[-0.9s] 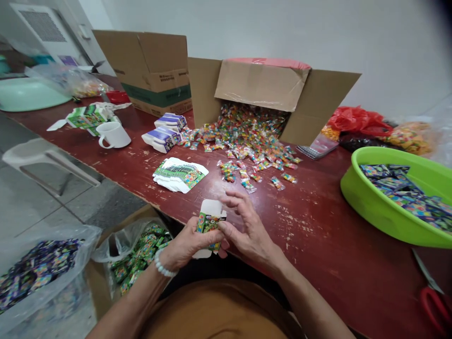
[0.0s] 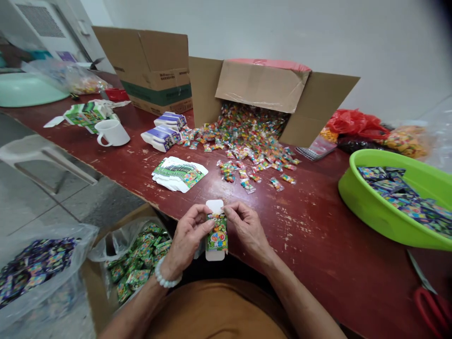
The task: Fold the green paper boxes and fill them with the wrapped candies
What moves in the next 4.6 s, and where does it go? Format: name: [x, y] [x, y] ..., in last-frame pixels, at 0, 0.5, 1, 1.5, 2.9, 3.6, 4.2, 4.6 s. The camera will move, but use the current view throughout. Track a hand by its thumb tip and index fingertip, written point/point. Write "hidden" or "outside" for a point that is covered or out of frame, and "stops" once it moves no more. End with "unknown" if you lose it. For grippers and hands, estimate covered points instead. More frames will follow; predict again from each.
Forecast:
green paper candy box: [216, 234] [214, 238] [208, 233] [210, 233] [212, 233] [208, 267] [210, 242] [209, 238]
wrapped colorful candy: [276, 185] [276, 185] [276, 185] [276, 185] [276, 185] [274, 182] [225, 218] [220, 220]
left hand: [217, 220]/[211, 215] [214, 223]/[207, 211] [207, 207]/[221, 206] [208, 210]/[217, 206] [208, 208]/[222, 206] [214, 264]/[212, 255] [215, 240]/[218, 232] [210, 218]/[223, 224]
right hand: [225, 210]/[224, 215] [221, 215]/[219, 216] [217, 220]/[218, 205] [218, 218]/[220, 216] [218, 215]/[215, 221] [274, 183]/[275, 179] [232, 218]/[228, 209] [232, 209]/[230, 198]

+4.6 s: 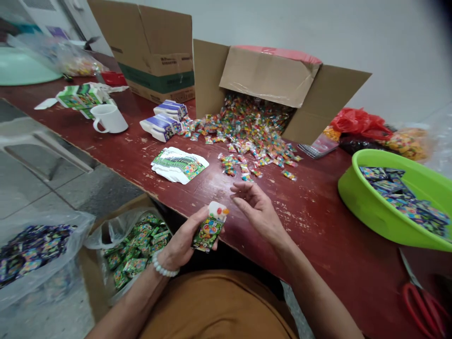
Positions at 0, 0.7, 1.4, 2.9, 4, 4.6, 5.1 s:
green paper candy box: [186, 164] [186, 164] [186, 164] [187, 164] [206, 225] [204, 221] [215, 217]
left hand: [212, 210]/[224, 216] [215, 211]/[220, 209] [204, 202]/[222, 201] [188, 178]/[180, 167] [217, 237]/[227, 234] [220, 234]/[223, 238] [212, 217]/[201, 197]
right hand: [233, 202]/[232, 190] [217, 217]/[217, 207] [210, 211]/[209, 213] [216, 212]/[212, 201] [211, 215]/[210, 193] [207, 223]/[207, 202] [221, 208]/[228, 190]

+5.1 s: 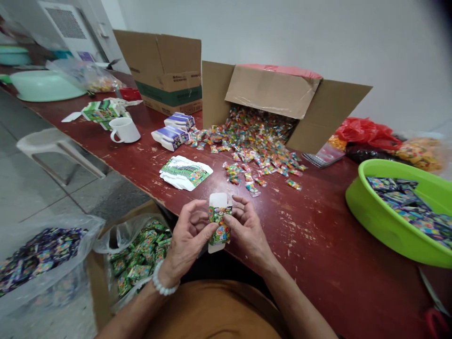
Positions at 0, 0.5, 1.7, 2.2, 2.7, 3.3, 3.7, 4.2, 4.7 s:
green paper candy box: [219, 224] [219, 238] [213, 236] [216, 231] [208, 224] [219, 231] [216, 227] [212, 228] [212, 235]
wrapped colorful candy: [253, 189] [253, 189] [253, 189] [253, 189] [245, 189] [226, 213] [228, 207] hidden hidden
left hand: [216, 225]/[206, 204] [215, 219]/[213, 223] [210, 209]/[231, 227] [219, 214]/[221, 207] [210, 215]/[206, 206] [223, 244]/[227, 222] [220, 241]/[230, 211] [213, 207]/[227, 218] [214, 206]/[230, 218]
right hand: [226, 216]/[232, 199] [225, 214]/[227, 218] [218, 213]/[218, 218] [231, 203]/[228, 196] [247, 193]/[248, 194] [229, 209]/[231, 200] [233, 207]/[232, 200] [231, 207]/[233, 195] [224, 218]/[218, 219]

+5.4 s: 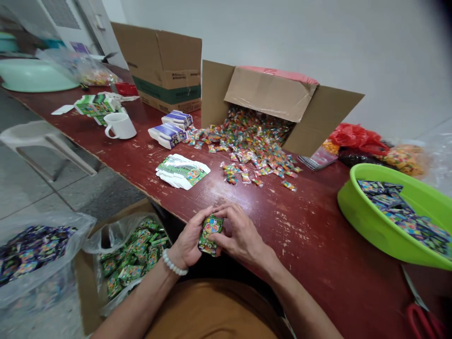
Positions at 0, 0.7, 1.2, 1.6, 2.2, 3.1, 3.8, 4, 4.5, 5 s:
green paper candy box: [210, 234] [172, 240] hidden hidden hidden hidden hidden hidden hidden hidden
green paper candy box: [189, 170] [189, 170] [189, 170] [188, 172] [209, 236] [218, 225] [216, 236] [213, 236] [210, 233] [213, 231]
left hand: [214, 208]/[221, 209] [174, 221]/[180, 218] [190, 183]/[183, 175] [192, 180]/[186, 175] [213, 240]/[227, 250] [220, 223]/[210, 205] [215, 217]/[216, 216] [215, 218]/[214, 216] [212, 210]/[223, 214] [212, 208]/[224, 206]
right hand: [210, 238]/[213, 217] [196, 249]/[201, 210] [226, 217]/[222, 208] [225, 216]/[222, 208] [221, 213]/[217, 203] [226, 211]/[227, 199] [224, 212]/[226, 203] [221, 214]/[222, 211] [223, 218]/[220, 220] [218, 215]/[220, 216]

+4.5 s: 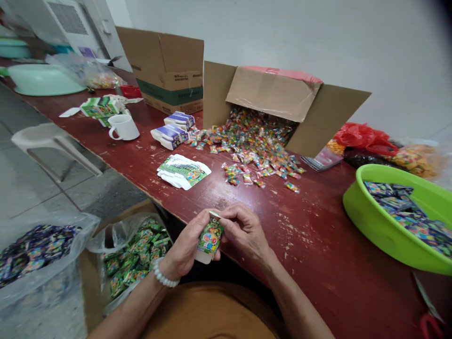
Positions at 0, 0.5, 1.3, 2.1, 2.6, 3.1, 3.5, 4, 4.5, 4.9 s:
green paper candy box: [210, 236] [212, 234] [209, 228] [203, 215] [223, 250] [218, 228] [214, 236] stops
wrapped colorful candy: [232, 181] [232, 181] [231, 180] [228, 217] [227, 224] [223, 219] hidden hidden hidden hidden
left hand: [212, 213]/[223, 216] [212, 210]/[225, 208] [216, 215]/[217, 211] [206, 207]/[197, 200] [228, 250]/[234, 233] [225, 238]/[230, 220] [223, 233]/[227, 219] [217, 214]/[222, 218] [218, 211]/[226, 207] [216, 209]/[228, 209]
right hand: [223, 220]/[221, 222] [218, 217]/[220, 218] [231, 189]/[228, 185] [233, 210]/[231, 209] [225, 207]/[231, 207] [228, 212]/[228, 216] [223, 213]/[224, 219] [221, 217]/[218, 216] [219, 220]/[215, 221] [220, 219]/[222, 223]

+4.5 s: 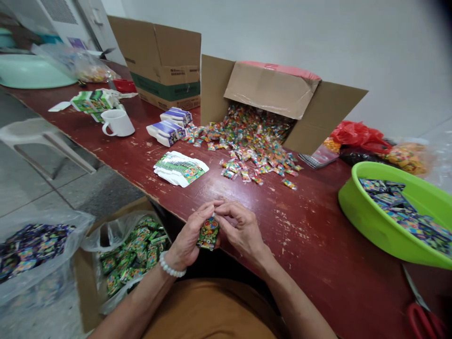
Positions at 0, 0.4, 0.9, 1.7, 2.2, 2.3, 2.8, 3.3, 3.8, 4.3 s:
green paper candy box: [187, 168] [187, 168] [187, 168] [187, 168] [187, 168] [187, 168] [187, 168] [187, 168] [191, 174] [207, 233]
left hand: [216, 208]/[224, 204] [214, 206]/[226, 206] [209, 209]/[218, 204] [204, 210]/[209, 214] [210, 212]/[215, 217] [208, 216]/[212, 218] [142, 209]/[142, 200] [192, 184]/[183, 175] [190, 183]/[183, 175] [207, 245]/[217, 238]
right hand: [218, 217]/[214, 217] [218, 215]/[220, 220] [210, 229]/[210, 216] [204, 248]/[197, 210] [205, 245]/[201, 215] [200, 249]/[197, 217] [207, 234]/[209, 214] [207, 233]/[204, 225] [207, 233]/[203, 226] [215, 213]/[215, 205]

